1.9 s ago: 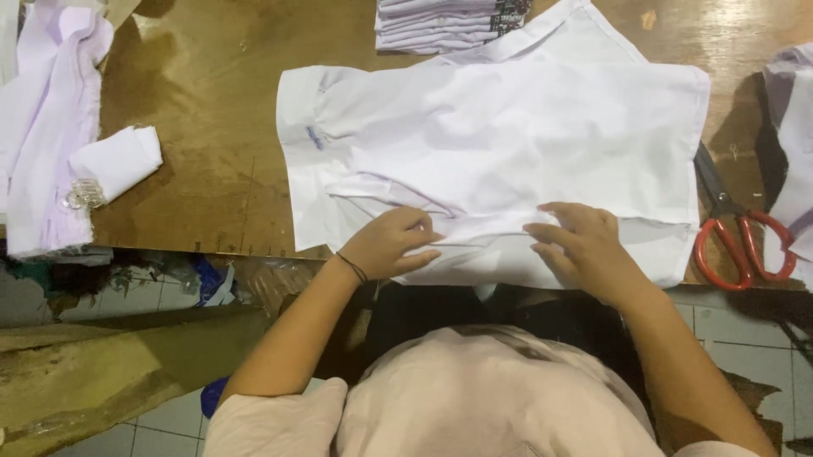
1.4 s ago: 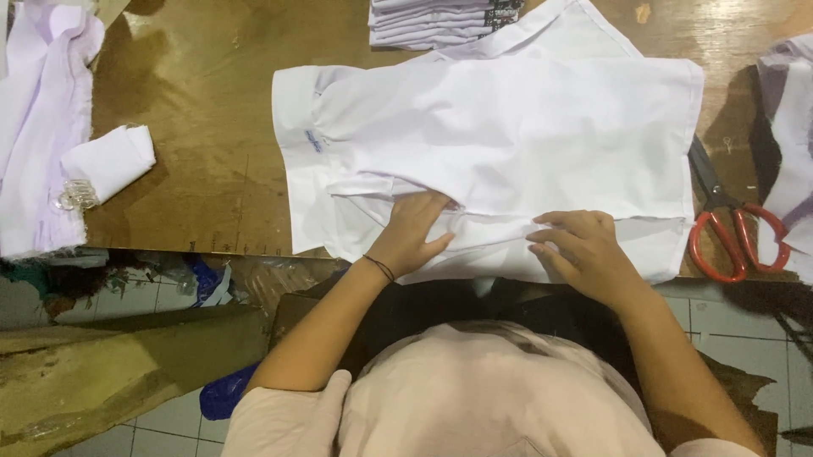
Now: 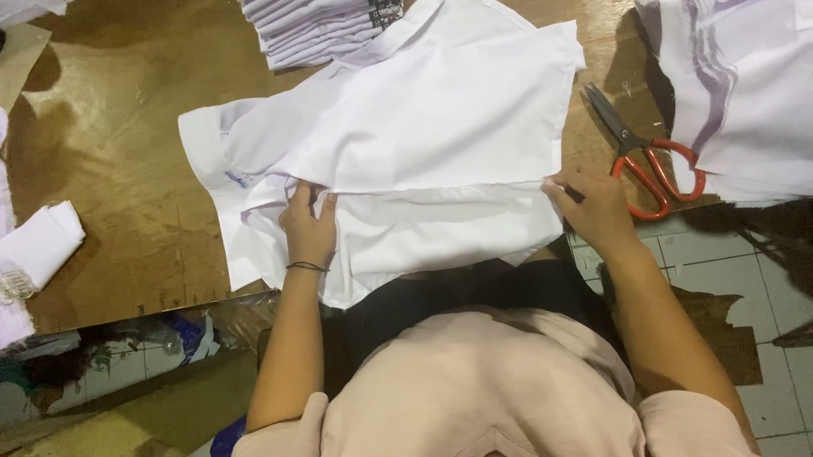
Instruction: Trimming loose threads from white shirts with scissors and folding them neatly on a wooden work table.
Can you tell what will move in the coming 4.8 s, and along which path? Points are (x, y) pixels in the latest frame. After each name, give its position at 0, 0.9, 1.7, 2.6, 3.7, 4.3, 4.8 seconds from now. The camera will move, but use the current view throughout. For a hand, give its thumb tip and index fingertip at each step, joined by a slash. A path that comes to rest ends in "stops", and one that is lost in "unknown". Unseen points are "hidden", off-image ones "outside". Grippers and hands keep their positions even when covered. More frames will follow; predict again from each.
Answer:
red-handled scissors: (639, 152) (639, 152) (638, 153) (582, 275) (611, 239) (646, 155) (644, 146)
left hand: (333, 191)/(323, 187) (556, 208)/(551, 167) (554, 171)/(555, 171) (557, 171)/(557, 173) (545, 167)/(547, 168) (559, 176)/(560, 173) (569, 185)/(604, 162)
right hand: (545, 186)/(547, 178) (561, 183)/(564, 184) (640, 180)/(663, 161) (602, 270)/(559, 293) (640, 242)/(581, 261) (637, 173)/(664, 176) (639, 172)/(673, 147)

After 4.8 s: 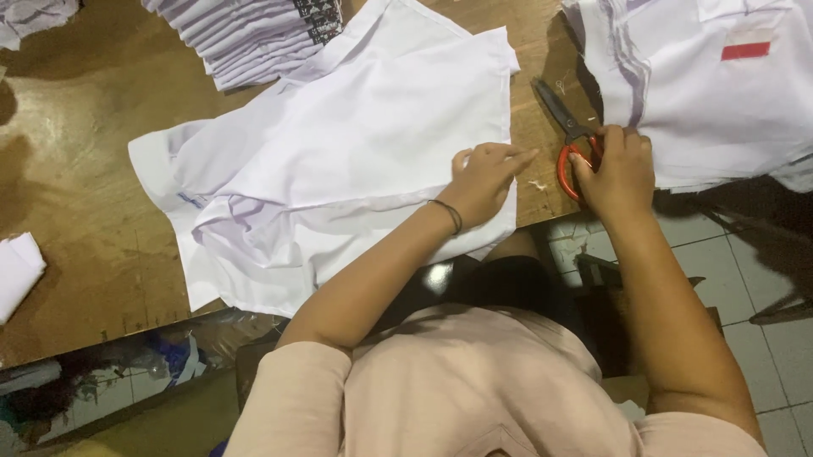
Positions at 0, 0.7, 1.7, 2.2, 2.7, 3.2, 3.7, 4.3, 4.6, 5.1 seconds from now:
white collared shirt: (337, 163) (337, 162) (332, 165) (333, 166) (327, 142) (304, 139) (307, 140) (293, 143) (269, 152) (269, 152)
left hand: (506, 180)/(535, 155) (459, 213)/(472, 205) (395, 198)/(405, 192) (236, 229)/(232, 210) (153, 195)/(164, 167) (228, 216)/(230, 196) (239, 242)/(238, 195) (234, 235)/(233, 201) (299, 259)/(304, 223) (194, 196)/(232, 167)
right hand: (574, 163)/(601, 137) (507, 210)/(522, 214) (514, 168)/(507, 157) (496, 104)/(485, 101) (498, 49)/(486, 50) (412, 113)/(405, 98) (267, 289)/(264, 263) (238, 221)/(237, 230) (300, 120)/(269, 127) (273, 179)/(268, 176)

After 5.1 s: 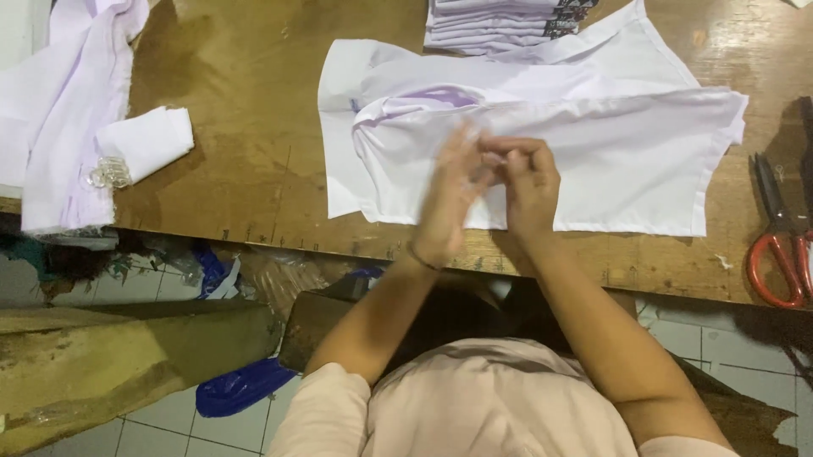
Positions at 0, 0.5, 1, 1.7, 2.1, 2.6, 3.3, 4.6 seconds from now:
left hand: (466, 145)/(484, 129) (415, 207)/(426, 185) (405, 207)/(422, 184) (405, 208)/(421, 185) (405, 208)/(421, 186) (406, 208)/(421, 186) (441, 222)/(444, 207) (453, 214)/(449, 218)
right hand: (512, 156)/(501, 150) (442, 218)/(448, 210) (442, 211)/(441, 208) (438, 211)/(442, 211) (451, 216)/(455, 213) (458, 210)/(462, 211) (499, 244)/(502, 243) (780, 259)/outside

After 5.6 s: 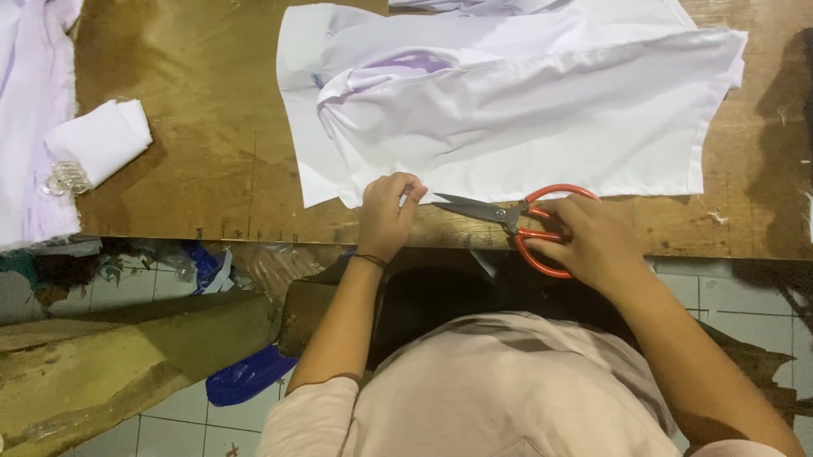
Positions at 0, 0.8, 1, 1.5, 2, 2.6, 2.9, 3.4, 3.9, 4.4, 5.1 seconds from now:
white collared shirt: (506, 102) (504, 102) (505, 102) (508, 101) (513, 101) (516, 104) stops
red-handled scissors: (518, 220) (500, 215) (505, 216) (580, 209) (584, 210) (572, 217) (560, 227) (549, 228) (572, 227) (612, 227) (608, 229)
left hand: (428, 186)/(419, 192) (423, 184)/(417, 192) (415, 181)/(411, 191) (440, 245)/(436, 252) (466, 205)/(477, 189) (461, 190)/(460, 197) (465, 193)/(463, 199) (461, 194)/(465, 198) (451, 181)/(454, 193) (470, 218)/(472, 209) (466, 200)/(469, 205)
right hand: (531, 242)/(542, 212) (522, 239)/(532, 213) (524, 241)/(534, 213) (582, 244)/(595, 214) (584, 242)/(599, 209) (580, 248)/(594, 221) (568, 255)/(581, 227) (560, 251)/(572, 227) (580, 256)/(590, 234) (612, 257)/(623, 234) (611, 260)/(623, 236)

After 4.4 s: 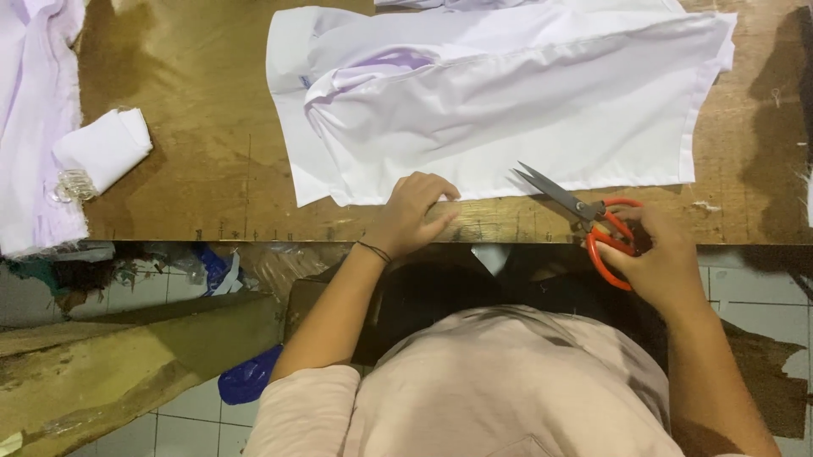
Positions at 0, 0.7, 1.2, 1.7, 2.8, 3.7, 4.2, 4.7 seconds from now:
red-handled scissors: (592, 216) (588, 217) (575, 221) (559, 222) (550, 222) (537, 218) (532, 217) (573, 208)
left hand: (453, 212)/(455, 202) (451, 194)/(454, 199) (450, 188)/(450, 198) (445, 184)/(449, 192) (454, 198)/(455, 204) (436, 197)/(454, 201) (430, 197)/(452, 202) (439, 178)/(441, 191)
right hand: (597, 247)/(608, 223) (597, 249)/(608, 225) (588, 251)/(594, 227) (572, 250)/(583, 223) (562, 247)/(573, 220) (552, 240)/(563, 218) (548, 238)/(557, 213) (589, 239)/(600, 213)

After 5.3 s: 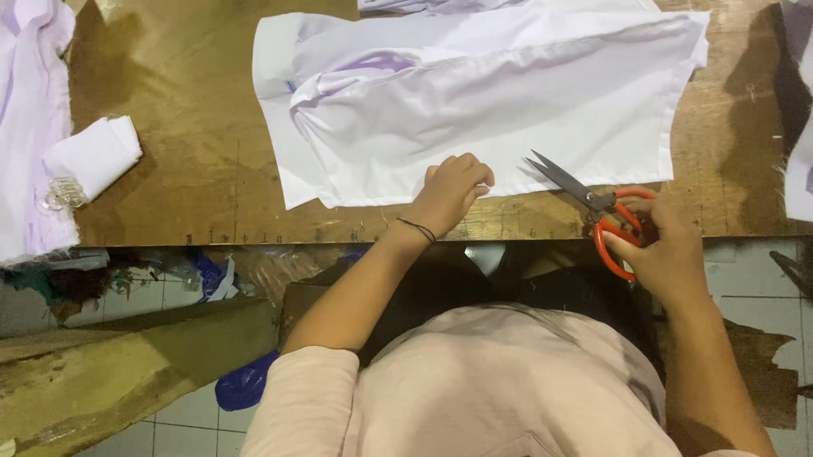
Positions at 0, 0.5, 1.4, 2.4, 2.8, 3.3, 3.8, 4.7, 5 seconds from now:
red-handled scissors: (601, 207) (590, 219) (580, 222) (578, 214) (611, 214) (611, 214) (609, 216) (594, 222) (595, 223)
left hand: (481, 188)/(489, 188) (468, 183)/(482, 191) (455, 191)/(485, 195) (468, 177)/(485, 183) (490, 194)/(485, 203) (508, 196)/(513, 192) (497, 184)/(503, 192) (487, 183)/(492, 191) (484, 186)/(493, 194)
right hand: (605, 237)/(622, 213) (600, 247)/(617, 230) (590, 244)/(613, 239) (593, 237)/(603, 218) (618, 243)/(630, 223) (619, 245)/(635, 224) (619, 246)/(632, 225) (603, 250)/(617, 236) (609, 250)/(628, 243)

